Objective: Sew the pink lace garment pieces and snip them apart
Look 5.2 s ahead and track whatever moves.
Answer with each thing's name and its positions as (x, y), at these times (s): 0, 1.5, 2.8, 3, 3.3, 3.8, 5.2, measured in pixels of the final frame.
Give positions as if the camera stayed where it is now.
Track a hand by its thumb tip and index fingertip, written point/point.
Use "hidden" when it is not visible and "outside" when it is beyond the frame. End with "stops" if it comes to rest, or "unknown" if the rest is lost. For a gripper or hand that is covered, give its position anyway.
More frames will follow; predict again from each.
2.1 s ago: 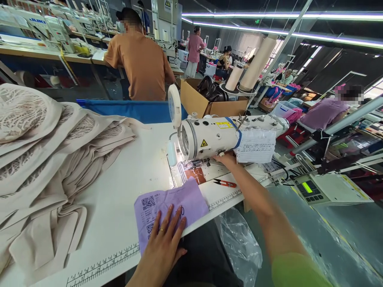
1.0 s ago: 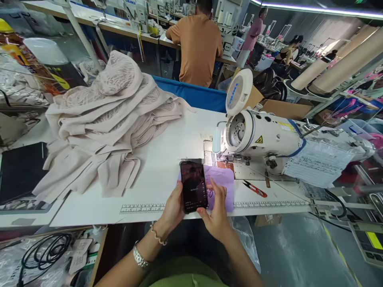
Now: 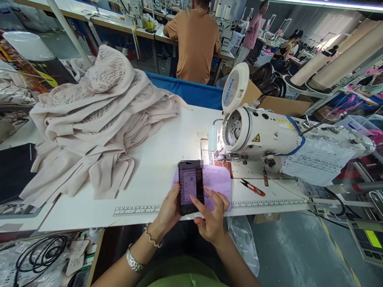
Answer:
black smartphone: (191, 187) (179, 220) (192, 189) stops
left hand: (179, 179)/(191, 180) (165, 202)/(187, 209) (182, 180)/(191, 177) stops
right hand: (198, 219)/(194, 195) (202, 192)/(200, 178) (209, 191)/(207, 177) (211, 196)/(209, 182) (208, 204)/(207, 183) (206, 203)/(204, 183) (202, 218)/(197, 191)

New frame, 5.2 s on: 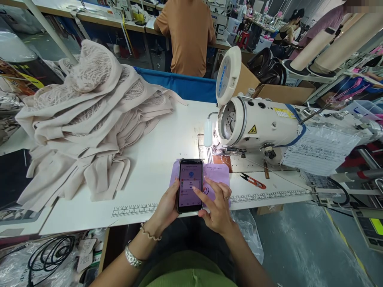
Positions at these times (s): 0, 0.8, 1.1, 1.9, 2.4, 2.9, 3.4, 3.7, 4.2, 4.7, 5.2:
right hand: (200, 214)/(194, 188) (191, 211)/(188, 180) (203, 202)/(203, 175) (210, 198)/(202, 182) (210, 198)/(203, 182) (197, 197)/(202, 170) (197, 199)/(204, 178) (196, 203)/(199, 180) (195, 211)/(190, 187) (189, 220)/(183, 192) (198, 210)/(195, 182)

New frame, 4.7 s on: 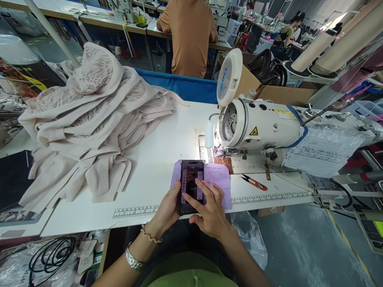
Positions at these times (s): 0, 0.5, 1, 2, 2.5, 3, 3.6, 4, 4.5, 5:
right hand: (190, 222)/(184, 194) (199, 212)/(196, 184) (200, 211)/(194, 186) (200, 211)/(197, 184) (201, 210)/(198, 184) (203, 204)/(202, 184) (204, 206)/(200, 188) (200, 218)/(190, 194) (198, 220)/(187, 197) (196, 220)/(186, 195)

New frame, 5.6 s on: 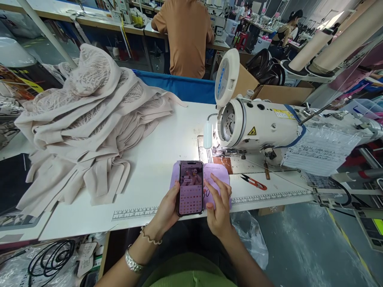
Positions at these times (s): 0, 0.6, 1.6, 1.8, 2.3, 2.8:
right hand: (210, 205)/(205, 179) (182, 191)/(186, 166) (202, 205)/(193, 184) (206, 204)/(200, 180) (208, 202)/(200, 181) (211, 201)/(202, 182)

